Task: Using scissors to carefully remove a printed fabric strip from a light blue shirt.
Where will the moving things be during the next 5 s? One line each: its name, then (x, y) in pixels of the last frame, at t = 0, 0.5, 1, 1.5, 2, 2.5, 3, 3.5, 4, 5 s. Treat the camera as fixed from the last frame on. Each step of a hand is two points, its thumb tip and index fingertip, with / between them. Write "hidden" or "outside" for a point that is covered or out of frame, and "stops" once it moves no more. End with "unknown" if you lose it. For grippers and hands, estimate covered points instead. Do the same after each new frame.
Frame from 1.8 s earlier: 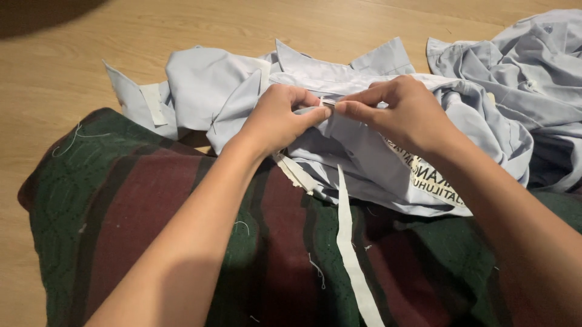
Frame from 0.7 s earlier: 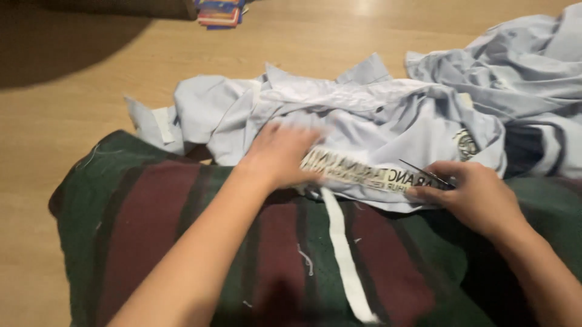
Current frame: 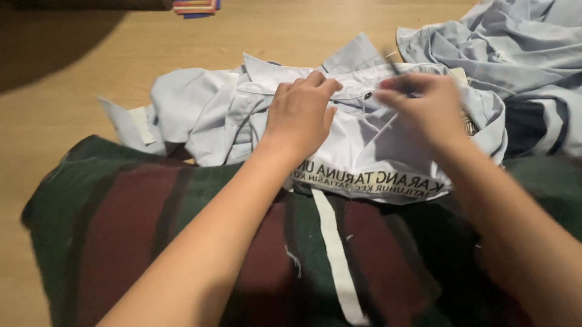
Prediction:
light blue shirt with printed lettering: (341, 132) (322, 131) (328, 135) (354, 141) (351, 141) (311, 128) (331, 114) (325, 116) (332, 121) (334, 136)
small black thread scissors: (397, 71) (367, 97) (431, 95) (400, 129) (396, 124) (415, 116) (413, 118) (370, 135) (368, 133) (374, 133)
left hand: (331, 109)/(339, 89) (319, 91)/(315, 93) (312, 99)/(305, 100) (356, 109)/(350, 108) (350, 108)/(349, 108) (399, 128)/(370, 121) (358, 110)/(363, 115) (338, 122)/(348, 135) (349, 126)/(359, 144) (325, 127)/(310, 130)
right hand: (374, 101)/(383, 88) (356, 109)/(365, 103) (419, 106)/(410, 129) (393, 130)/(383, 134) (390, 128)/(378, 130) (402, 122)/(390, 139) (431, 106)/(394, 116) (361, 140)/(369, 123) (363, 138)/(365, 123) (362, 137)/(370, 120)

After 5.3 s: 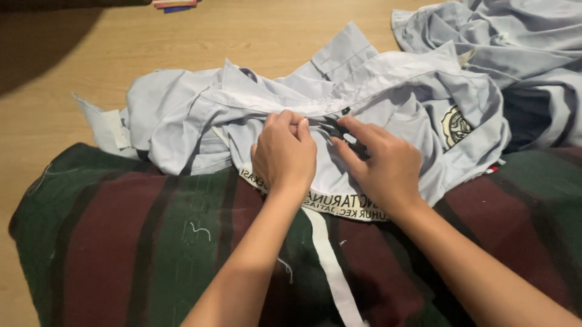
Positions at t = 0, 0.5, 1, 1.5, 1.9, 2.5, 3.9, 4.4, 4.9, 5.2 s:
light blue shirt with printed lettering: (320, 141) (318, 145) (319, 150) (319, 149) (306, 138) (303, 129) (298, 131) (298, 128) stops
small black thread scissors: (338, 132) (328, 134) (328, 136) (322, 132) (346, 132) (407, 114) (407, 113) (406, 113) (405, 112) (378, 117)
left hand: (304, 124)/(304, 130) (302, 131)/(305, 141) (301, 134)/(305, 144) (302, 136)/(304, 147) (240, 138)/(238, 141) (373, 94)/(367, 102) (366, 97)/(357, 94) (360, 90)/(357, 95) (338, 80)/(337, 84) (346, 87)/(345, 91)
right hand: (335, 140)/(340, 121) (323, 141)/(323, 124) (325, 142)/(324, 126) (324, 140)/(323, 127) (337, 135)/(344, 116) (401, 109)/(411, 103) (395, 111)/(409, 104) (395, 109)/(409, 103) (397, 110)/(408, 103) (363, 121)/(378, 102)

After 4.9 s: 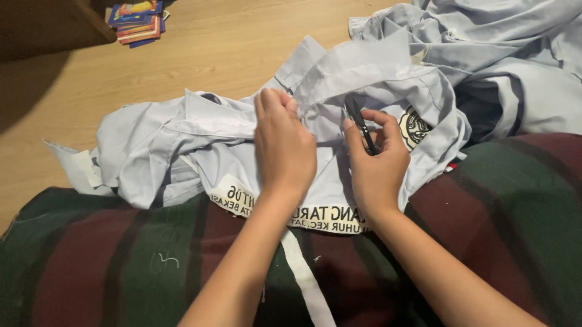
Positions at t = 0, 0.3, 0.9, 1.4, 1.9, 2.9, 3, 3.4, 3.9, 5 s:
light blue shirt with printed lettering: (255, 153) (256, 153) (247, 155) (256, 157) (248, 152) (247, 155) (248, 155) (252, 150) (288, 148) (275, 148)
small black thread scissors: (360, 124) (334, 133) (331, 133) (331, 132) (344, 126) (336, 130) (338, 130) (385, 125) (411, 109) (380, 122)
left hand: (288, 102)/(289, 105) (295, 109)/(296, 112) (286, 112)/(288, 114) (307, 130)/(306, 130) (324, 105)/(298, 104) (312, 115)/(311, 120) (310, 116)/(311, 122) (312, 125)/(309, 145) (350, 93)/(346, 91) (358, 101)/(342, 99)
right hand: (351, 123)/(362, 115) (321, 137)/(331, 119) (320, 138)/(329, 120) (320, 133)/(327, 119) (330, 130)/(341, 114) (325, 132)/(332, 114) (327, 132)/(333, 114) (384, 113)/(394, 104) (411, 114)/(401, 112) (366, 116)/(384, 107)

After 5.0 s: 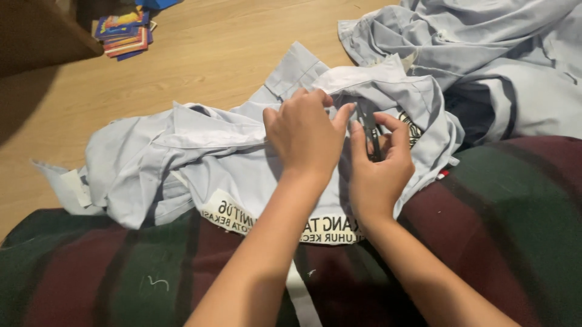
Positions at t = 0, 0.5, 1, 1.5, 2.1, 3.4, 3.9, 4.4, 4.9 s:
light blue shirt with printed lettering: (264, 159) (269, 158) (263, 158) (262, 159) (262, 157) (262, 159) (252, 164) (264, 158) (278, 150)
small black thread scissors: (369, 129) (362, 125) (358, 122) (355, 123) (358, 124) (301, 156) (299, 156) (285, 150) (179, 150)
left hand: (346, 107)/(331, 106) (342, 104)/(342, 109) (336, 113)/(338, 121) (333, 108)/(331, 111) (334, 111)/(334, 120) (189, 151)/(181, 152) (181, 168)/(174, 158) (169, 143)/(168, 147) (153, 144)/(155, 148)
right hand: (355, 123)/(372, 114) (347, 127)/(366, 110) (342, 124)/(359, 105) (340, 124)/(357, 106) (349, 123)/(357, 110) (294, 162)/(296, 147) (293, 160)/(294, 143) (276, 156)/(274, 139) (177, 162)/(175, 143)

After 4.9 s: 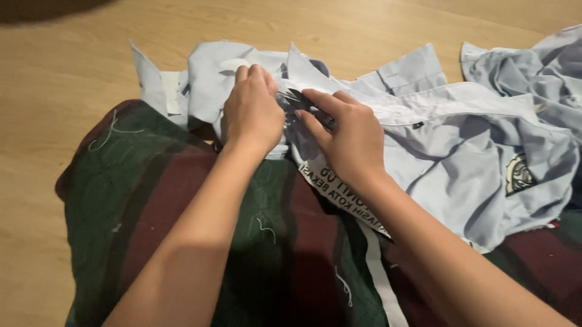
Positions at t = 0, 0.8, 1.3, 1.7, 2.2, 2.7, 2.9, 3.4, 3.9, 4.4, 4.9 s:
small black thread scissors: (305, 104) (294, 103) (294, 103) (293, 103) (293, 103) (292, 102) (313, 96) (325, 104) (322, 107) (319, 106) (314, 108)
left hand: (269, 87)/(267, 91) (269, 87)/(270, 87) (269, 87)/(269, 87) (269, 87)/(270, 87) (271, 87)/(270, 86) (270, 87)/(270, 85) (251, 73)/(258, 81) (283, 96)/(274, 92) (273, 96)/(269, 100) (241, 68)/(246, 86) (259, 85)/(263, 95)
right hand: (299, 116)/(302, 96) (296, 112)/(293, 92) (296, 112)/(294, 96) (296, 112)/(292, 95) (294, 112)/(292, 95) (293, 108)/(290, 94) (305, 101)/(310, 78) (313, 105)/(319, 89) (311, 109)/(317, 93) (308, 108)/(314, 92) (308, 111)/(313, 96)

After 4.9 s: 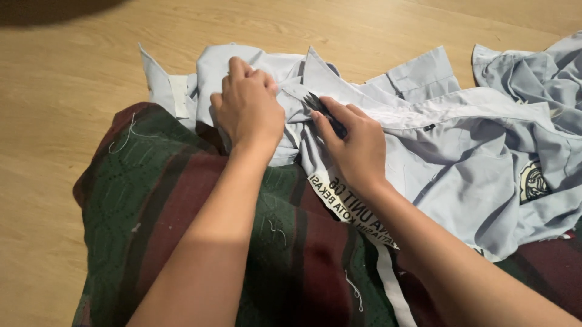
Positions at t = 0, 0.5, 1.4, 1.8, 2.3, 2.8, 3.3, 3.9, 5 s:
light blue shirt with printed lettering: (393, 145) (390, 144) (391, 150) (392, 152) (349, 143) (366, 143) (381, 149) (387, 150) (371, 151)
small black thread scissors: (323, 112) (311, 108) (300, 101) (294, 100) (366, 100) (394, 129) (429, 127) outside (525, 208)
left hand: (267, 89)/(271, 98) (276, 97)/(272, 98) (274, 87)/(269, 89) (275, 90)/(270, 86) (249, 93)/(251, 78) (346, 120)/(341, 119) (217, 70)/(209, 51) (326, 90)/(325, 78) (214, 124)/(240, 142)
right hand: (317, 115)/(322, 100) (306, 116)/(313, 97) (301, 110)/(300, 90) (299, 109)/(294, 93) (358, 103)/(366, 85) (386, 126)/(396, 118) (436, 137)/(411, 134) outside (532, 225)/(498, 209)

